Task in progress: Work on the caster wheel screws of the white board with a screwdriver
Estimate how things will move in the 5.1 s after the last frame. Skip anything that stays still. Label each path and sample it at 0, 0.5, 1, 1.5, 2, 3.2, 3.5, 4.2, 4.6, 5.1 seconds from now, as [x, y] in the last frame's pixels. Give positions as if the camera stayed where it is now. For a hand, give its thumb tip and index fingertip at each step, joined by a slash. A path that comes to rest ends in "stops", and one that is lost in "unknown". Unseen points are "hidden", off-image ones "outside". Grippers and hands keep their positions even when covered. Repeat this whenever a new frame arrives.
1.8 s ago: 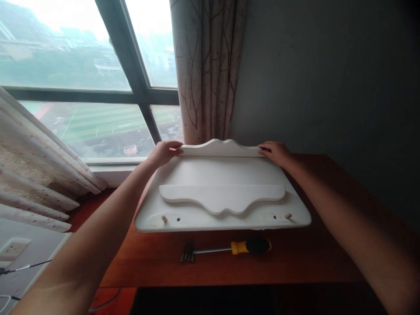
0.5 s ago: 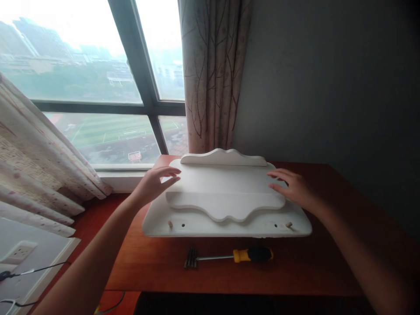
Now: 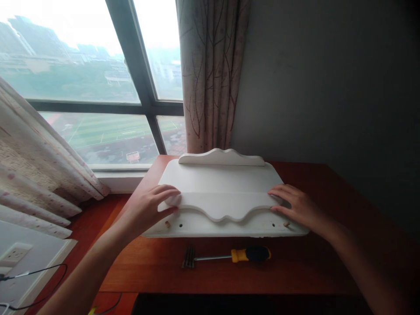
white scalloped rail: [224, 205] [223, 188] [223, 188] [226, 211] [228, 219] stops
left hand: [178, 207]/[180, 196] [178, 196]/[180, 186] [176, 196]/[175, 187] [169, 216]/[170, 206] [168, 223]/[168, 212] [167, 226]/[168, 216] stops
right hand: [273, 203]/[268, 196] [273, 187]/[266, 185] [276, 189]/[270, 184] [293, 212]/[287, 205] [296, 219]/[289, 211] [295, 225]/[289, 217] stops

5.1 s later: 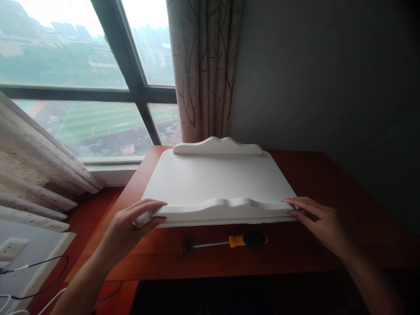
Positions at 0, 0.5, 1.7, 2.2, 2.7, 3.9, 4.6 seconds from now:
white board with caster wheels: [219, 180] [219, 180] [220, 169] [224, 164] [220, 173] stops
white scalloped rail: [225, 209] [225, 209] [224, 210] [230, 197] [220, 212] stops
white scalloped rail: [218, 147] [218, 147] [220, 123] hidden hidden hidden hidden
left hand: [164, 218]/[164, 207] [164, 220]/[164, 207] [156, 167]/[156, 168] [147, 160]/[150, 159] [157, 170]/[160, 159] [140, 199]/[140, 189] [184, 252]/[186, 242]
right hand: [291, 212]/[284, 202] [291, 212]/[283, 203] [282, 163]/[280, 162] unknown

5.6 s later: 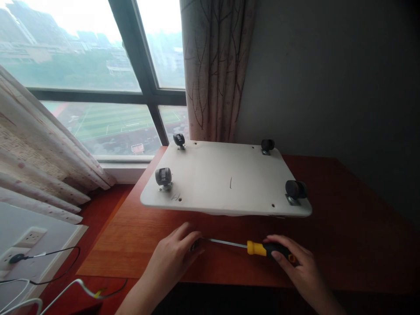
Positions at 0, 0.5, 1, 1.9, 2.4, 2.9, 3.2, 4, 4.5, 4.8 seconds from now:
yellow and black screwdriver: [254, 249] [257, 249] [264, 247] [269, 251] [274, 253] [325, 194] [319, 175] [303, 180] [298, 178] [297, 181]
dark metal screw: hidden hidden hidden [214, 238] [220, 241] [265, 213] [276, 201] [280, 205] [275, 205] [273, 205]
left hand: [198, 246]/[202, 238] [208, 243]/[212, 243] [208, 237]/[213, 239] [211, 237]/[214, 239] [218, 239]/[217, 244] [268, 217]/[268, 217] [279, 204]/[277, 204] [227, 213]/[234, 211] [189, 228]/[199, 214] [187, 231]/[199, 219]
right hand: [273, 253]/[267, 241] [277, 255]/[272, 242] [287, 251]/[281, 239] [292, 264]/[285, 251] [296, 270]/[292, 245] [327, 167]/[312, 142] [305, 142]/[301, 131] [304, 161]/[295, 154] [302, 160]/[291, 153] [302, 166]/[303, 156]

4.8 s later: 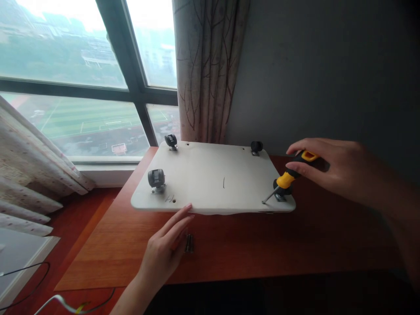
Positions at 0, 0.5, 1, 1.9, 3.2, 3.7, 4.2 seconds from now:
yellow and black screwdriver: [285, 179] [290, 183] [289, 183] [292, 186] hidden [296, 229] [291, 230]
left hand: [182, 232]/[194, 219] [182, 233]/[194, 219] [182, 232]/[194, 219] [184, 220]/[197, 207] [186, 231]/[198, 219] [186, 253]/[197, 252] [201, 247]/[204, 248]
right hand: [289, 166]/[289, 157] [301, 170]/[291, 157] [289, 169]/[297, 162] [301, 180]/[295, 170] unknown

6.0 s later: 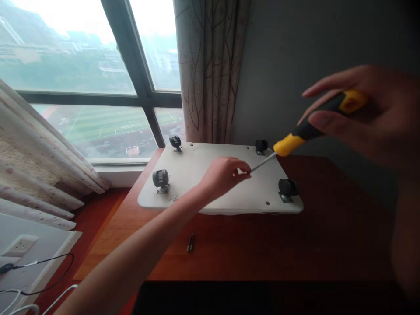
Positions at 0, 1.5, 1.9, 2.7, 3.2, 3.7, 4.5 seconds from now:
yellow and black screwdriver: [294, 142] [259, 122] stops
dark metal screw: [247, 173] [249, 147] stops
left hand: [249, 176]/[249, 175] [231, 176]/[233, 174] [187, 223]/[197, 208] [190, 225]/[199, 211] [190, 227]/[200, 213] [189, 229]/[200, 232] [189, 230]/[200, 235]
right hand: [298, 107]/[298, 89] [259, 113]/[258, 106] [258, 111]/[260, 108] [259, 112]/[261, 106] [254, 109]/[259, 106] [257, 109]/[263, 105] [255, 109]/[259, 105]

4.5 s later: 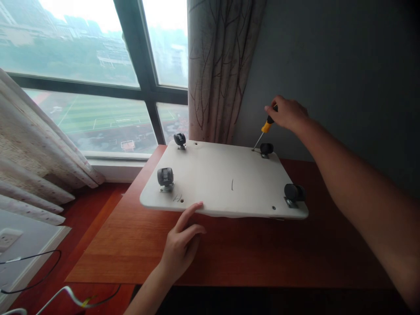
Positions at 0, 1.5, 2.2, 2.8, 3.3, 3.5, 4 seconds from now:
right hand: [264, 110]/[267, 107] [266, 114]/[273, 110] [267, 114]/[269, 110] [260, 116]/[265, 109] [264, 115]/[275, 111] [267, 116]/[265, 107] [267, 116]/[264, 107]

